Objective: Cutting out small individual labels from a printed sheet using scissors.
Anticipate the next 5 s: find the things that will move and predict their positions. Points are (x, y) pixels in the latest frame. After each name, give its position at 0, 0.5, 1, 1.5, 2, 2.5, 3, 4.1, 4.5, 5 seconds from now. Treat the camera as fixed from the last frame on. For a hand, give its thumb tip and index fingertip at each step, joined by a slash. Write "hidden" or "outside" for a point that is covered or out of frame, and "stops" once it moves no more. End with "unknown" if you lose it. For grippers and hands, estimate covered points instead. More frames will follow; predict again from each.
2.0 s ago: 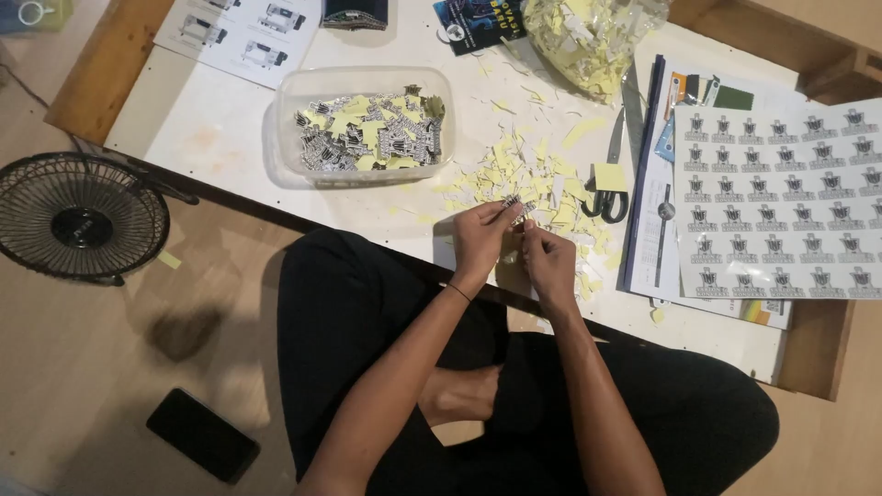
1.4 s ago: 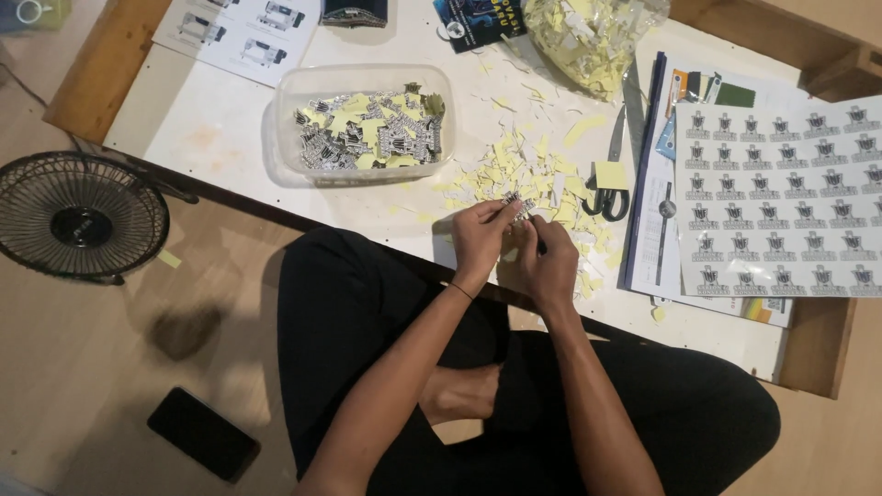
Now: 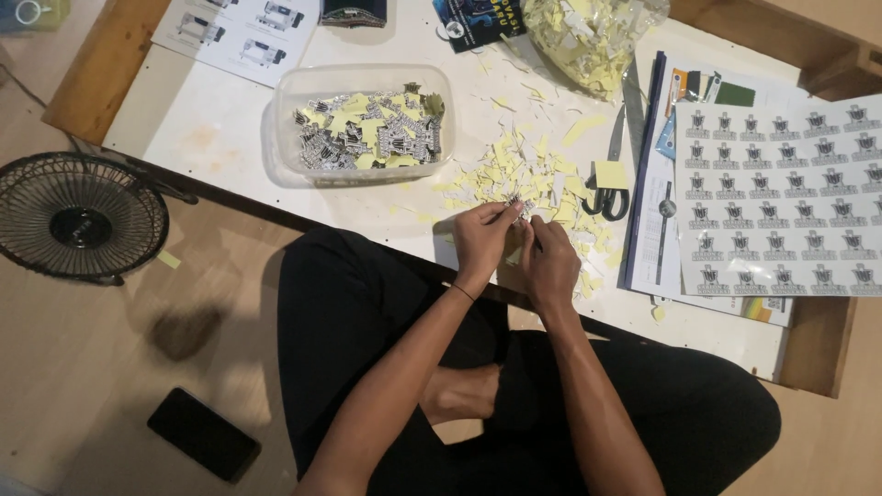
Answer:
small black thread snips: (532, 236) (532, 235) (534, 236) (527, 233) (526, 232) (525, 231) (527, 233) (523, 235) (557, 226) (560, 229)
left hand: (522, 205)/(517, 210) (523, 207)/(517, 212) (521, 206)/(512, 211) (521, 203)/(516, 206) (521, 204)/(515, 210) (520, 205)/(516, 210) (519, 205)/(516, 212) (519, 209)/(513, 211) (525, 213)/(520, 212) (500, 201)/(507, 194)
right hand: (526, 224)/(530, 219) (522, 224)/(529, 218) (528, 221)/(525, 223) (534, 216)/(522, 253) (531, 218)/(522, 254) (527, 217)/(525, 258) (533, 219)/(530, 258) (526, 228)/(521, 263) (541, 222)/(537, 220) (544, 220)/(539, 221)

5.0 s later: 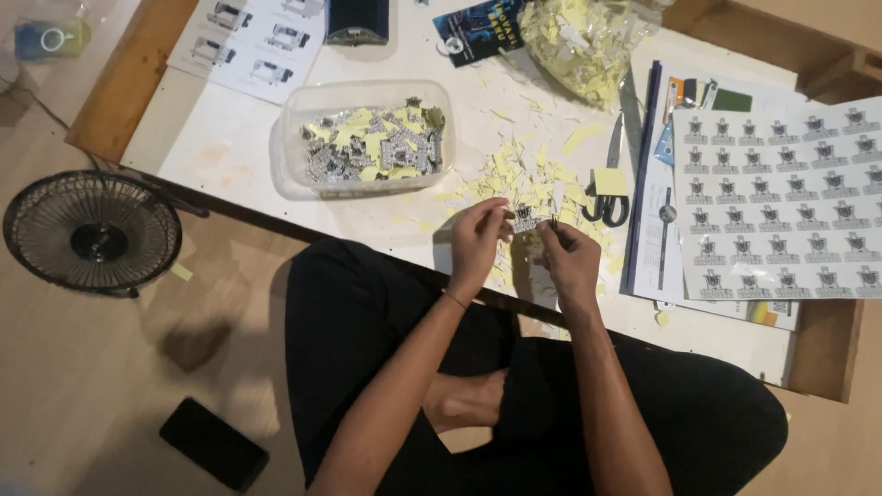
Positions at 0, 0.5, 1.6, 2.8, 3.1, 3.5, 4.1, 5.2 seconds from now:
small black thread snips: (560, 234) (563, 236) hidden (584, 253) (573, 256) (571, 252) (520, 248) (520, 243)
square logo label with yellow backing: (609, 182) (609, 182) hidden (550, 257) (541, 246) (534, 247) (507, 219) (507, 223)
left hand: (500, 208)/(506, 202) (501, 235)/(515, 217) (516, 254)/(519, 224) (536, 264)/(541, 249) (535, 257)/(540, 233) (530, 262)/(532, 242) (517, 230)/(513, 208) (516, 233)/(515, 211)
right hand: (543, 226)/(539, 227) (547, 227)/(547, 225) (564, 165)/(568, 159) (551, 242)/(555, 245) (547, 247)/(549, 248) (558, 242)/(539, 238) (526, 252)/(512, 238) (529, 247)/(503, 253)

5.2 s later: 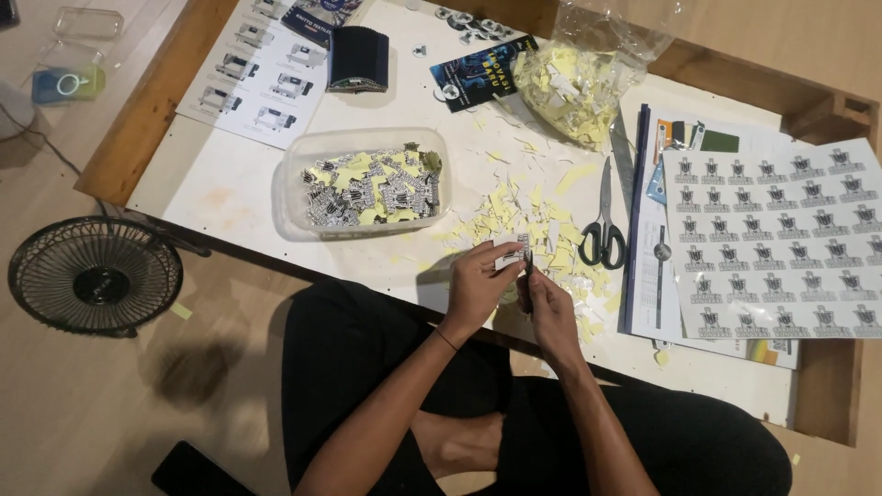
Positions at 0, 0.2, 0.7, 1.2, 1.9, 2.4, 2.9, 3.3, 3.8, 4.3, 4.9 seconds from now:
small black thread snips: (526, 271) (527, 272) (527, 272) (527, 277) (537, 265) (538, 264) (576, 260) (557, 267) (529, 269) stops
square logo label with yellow backing: (513, 254) (513, 253) (512, 254) (515, 254) (523, 265) (525, 266) (529, 264) (524, 254) (509, 245) stops
left hand: (522, 262)/(520, 240) (520, 263)/(518, 242) (522, 265)/(519, 244) (524, 265)/(521, 243) (529, 268)/(530, 253) (529, 269)/(531, 253) (530, 270)/(532, 255) (515, 256)/(511, 230) (516, 259)/(497, 230) (521, 255)/(504, 267) (520, 259)/(512, 252)
right hand: (535, 275)/(510, 281) (534, 273)/(509, 285) (534, 275)/(509, 284) (536, 275)/(518, 267) (546, 271)/(532, 259) (544, 270)/(531, 255) (562, 260)/(556, 248) (536, 267)/(535, 269) (543, 268)/(523, 266) (541, 265)/(521, 291) (541, 266)/(522, 290)

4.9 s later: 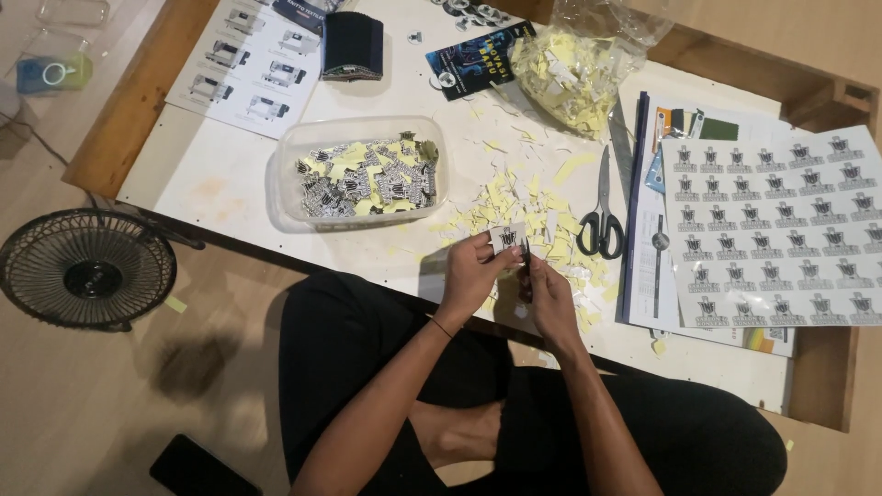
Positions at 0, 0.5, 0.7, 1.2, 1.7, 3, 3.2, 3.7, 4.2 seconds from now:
small black thread snips: (525, 263) (526, 263) (525, 264) (524, 261) (534, 262) (545, 258) (534, 252) (518, 261) (519, 258)
left hand: (515, 252)/(508, 245) (518, 252)/(510, 255) (518, 252)/(505, 256) (510, 250)/(506, 243) (524, 264)/(520, 243) (519, 259)/(513, 230) (510, 244)/(501, 216) (507, 244)/(500, 220) (509, 247)/(502, 223)
right hand: (537, 258)/(517, 282) (534, 259)/(518, 289) (535, 259)/(517, 288) (535, 258)/(517, 286) (542, 257)/(520, 276) (530, 261)/(525, 262) (546, 255)/(522, 258) (529, 262)/(510, 282) (529, 264)/(510, 262)

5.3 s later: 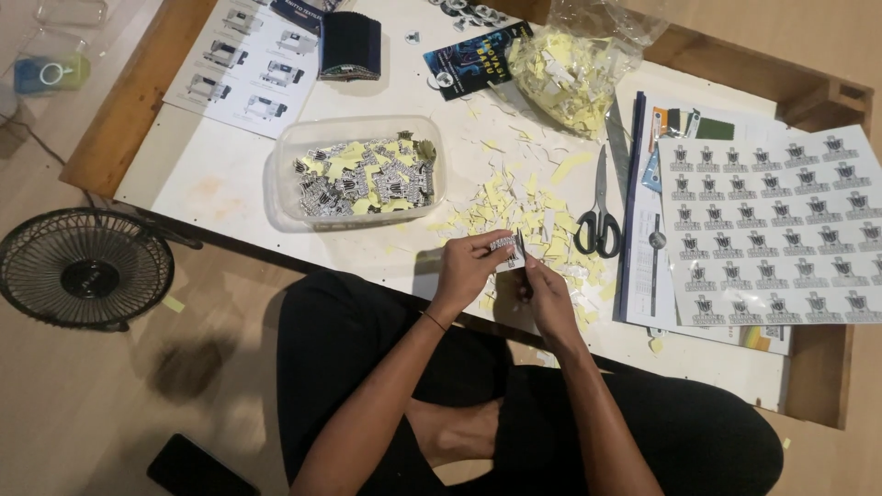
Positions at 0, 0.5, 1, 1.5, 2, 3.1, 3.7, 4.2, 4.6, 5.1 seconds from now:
small black thread snips: (522, 255) (521, 257) (525, 259) (563, 250) (520, 258) stops
square logo label with yellow backing: (507, 251) (506, 251) (508, 253) (536, 268) (508, 230) (514, 237) (517, 241) stops
left hand: (512, 250)/(512, 229) (510, 249)/(510, 228) (512, 249)/(509, 231) (532, 279)/(526, 258) (502, 241)/(498, 235) (504, 250)/(503, 234) (504, 253)/(508, 239) (500, 250)/(505, 246) (500, 252)/(507, 247) (500, 253)/(504, 228)
right hand: (531, 264)/(515, 254) (530, 263)/(516, 251) (534, 263)/(524, 253) (548, 250)/(543, 252) (528, 260)/(510, 260) (531, 263)/(516, 260) stops

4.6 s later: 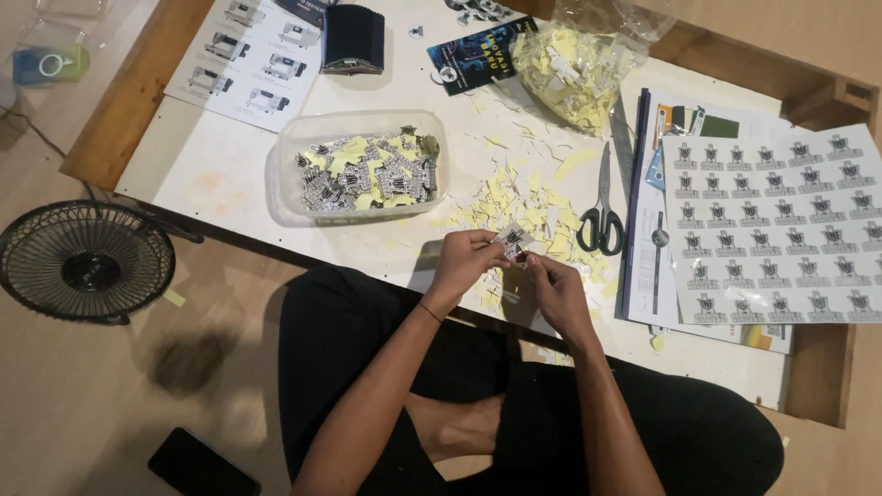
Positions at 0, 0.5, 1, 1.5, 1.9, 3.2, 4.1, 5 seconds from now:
small black thread snips: (524, 259) (523, 259) (554, 256) (529, 265) (527, 262) (549, 255) (551, 262) (528, 264)
left hand: (501, 248)/(507, 243) (501, 249)/(505, 224) (518, 260)/(515, 246) (516, 244)/(508, 233) (519, 247)/(510, 237) (526, 253)/(519, 236) (510, 244)/(516, 231) (516, 248)/(518, 233)
right hand: (533, 261)/(517, 261) (529, 258)/(516, 262) (539, 254)/(536, 255) (538, 250)/(533, 284) (535, 251)/(534, 289) (537, 256)/(533, 248) (540, 260)/(533, 268) (538, 252)/(524, 289)

